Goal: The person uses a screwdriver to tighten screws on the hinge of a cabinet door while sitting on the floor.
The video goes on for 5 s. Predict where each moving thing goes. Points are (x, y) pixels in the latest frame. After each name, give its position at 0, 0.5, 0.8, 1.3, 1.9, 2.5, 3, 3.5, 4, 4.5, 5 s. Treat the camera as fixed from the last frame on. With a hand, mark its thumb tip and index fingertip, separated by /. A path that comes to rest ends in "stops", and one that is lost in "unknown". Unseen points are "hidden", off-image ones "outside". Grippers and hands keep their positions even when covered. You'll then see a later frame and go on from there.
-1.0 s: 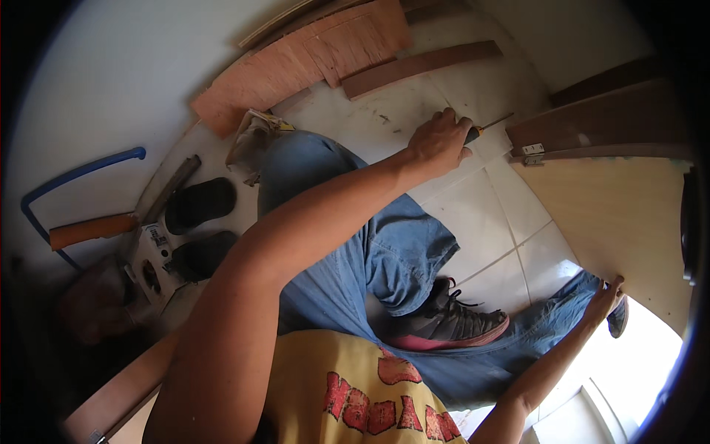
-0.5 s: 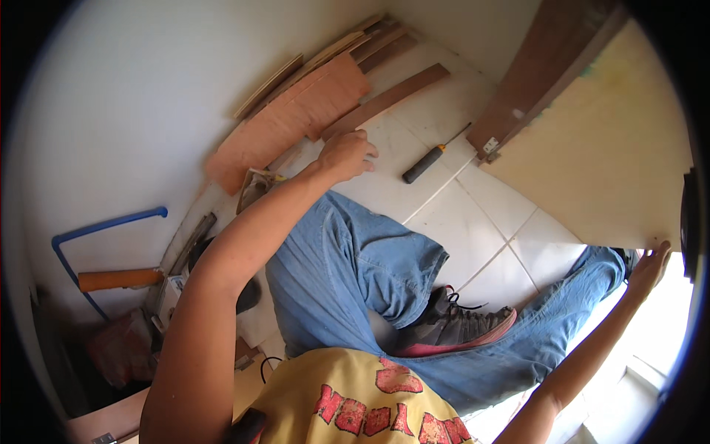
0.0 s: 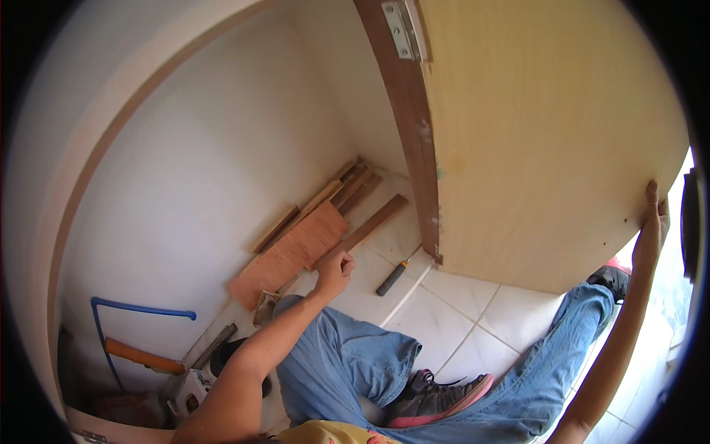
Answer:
light plywood cabinet door: (538, 150) (540, 133) (536, 131) (574, 134) (615, 141) (639, 134) (628, 136) (630, 142) (631, 146) stops
left hand: (349, 266)/(350, 267) (368, 186)/(367, 175) (385, 56)/(380, 43) (396, 66)/(400, 51) (426, 83)/(423, 60) (426, 33)/(413, 19) (392, 6)/outside (411, 8)/(398, 6) (412, 14)/(407, 14) (411, 10)/(411, 7) (432, 14)/(428, 9)
right hand: (649, 186)/(643, 179) (664, 112)/(662, 115) (661, 95)/(664, 105) unknown

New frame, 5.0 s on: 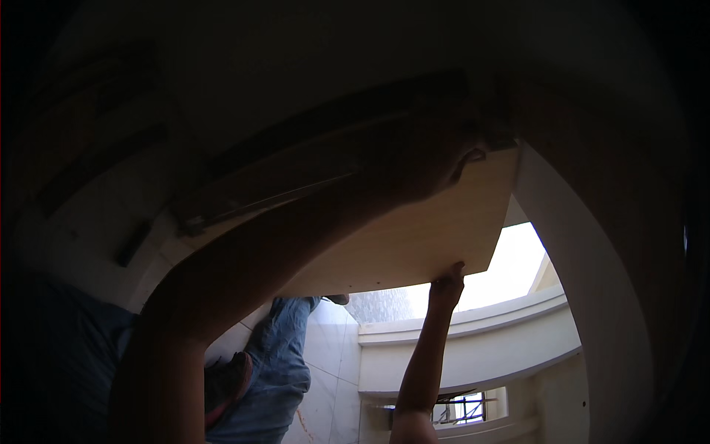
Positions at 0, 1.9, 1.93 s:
light plywood cabinet door: (413, 235) (305, 245) (301, 246)
left hand: (478, 159)/(479, 149) (230, 204)/(221, 185) (225, 208)/(216, 189)
right hand: (464, 262)/(457, 251) (407, 229)/(407, 224) (401, 225)/(401, 220)

